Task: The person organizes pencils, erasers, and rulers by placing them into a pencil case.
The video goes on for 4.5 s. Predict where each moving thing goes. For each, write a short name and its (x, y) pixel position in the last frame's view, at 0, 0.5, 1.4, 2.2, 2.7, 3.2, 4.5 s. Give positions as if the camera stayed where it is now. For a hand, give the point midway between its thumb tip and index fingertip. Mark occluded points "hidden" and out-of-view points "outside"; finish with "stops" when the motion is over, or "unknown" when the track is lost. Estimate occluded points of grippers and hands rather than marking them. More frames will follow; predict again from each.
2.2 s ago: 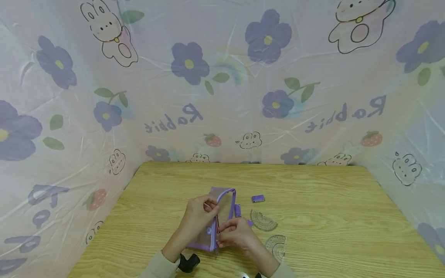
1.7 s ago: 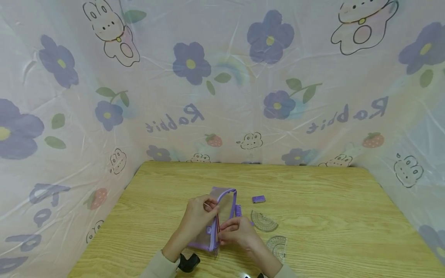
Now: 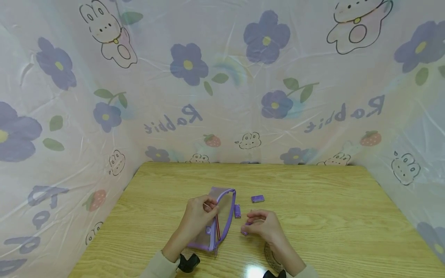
purple eraser: (246, 228) (247, 227) (247, 227) (246, 227) (245, 226) (245, 225) (234, 215)
right hand: (248, 224) (250, 228) (249, 232) (248, 232) (247, 232) (247, 230) (236, 218)

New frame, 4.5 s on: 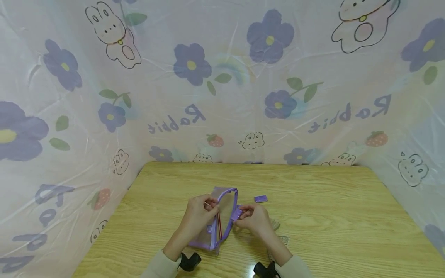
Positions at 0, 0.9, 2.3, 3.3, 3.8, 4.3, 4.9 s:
purple eraser: (236, 215) (228, 209) (222, 212) stops
right hand: (238, 218) (230, 212) (239, 209) (243, 210) (243, 212) stops

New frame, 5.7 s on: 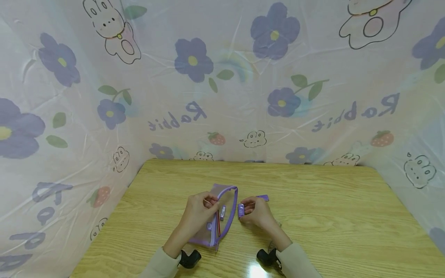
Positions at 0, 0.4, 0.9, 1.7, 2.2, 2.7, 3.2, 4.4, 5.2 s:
purple eraser: (241, 210) (241, 208) (236, 206) (221, 207) stops
right hand: (244, 214) (243, 211) (239, 209) (226, 208) (230, 207) (234, 205) (239, 201) (254, 198) (263, 196)

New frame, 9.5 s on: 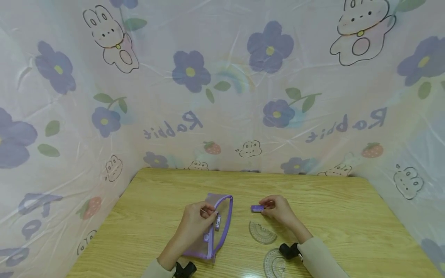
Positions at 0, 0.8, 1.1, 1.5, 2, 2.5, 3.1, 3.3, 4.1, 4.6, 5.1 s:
purple eraser: (257, 208) (257, 207) (257, 206) (256, 204) (250, 205) (241, 208) (232, 206) (231, 206) (225, 207) (227, 213) (227, 213)
right hand: (264, 209) (263, 208) (263, 208) (263, 206) (256, 206) (247, 209) (238, 208) (237, 207) (230, 208) (236, 206) (241, 204)

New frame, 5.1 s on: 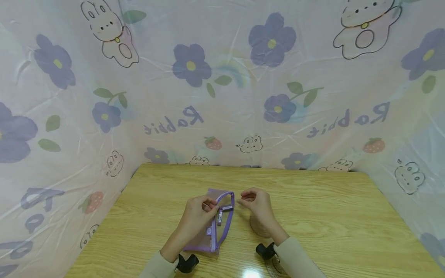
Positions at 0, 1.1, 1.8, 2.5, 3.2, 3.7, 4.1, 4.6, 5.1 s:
right hand: (242, 200) (251, 201) (260, 205) (268, 218) (271, 227) (271, 231) stops

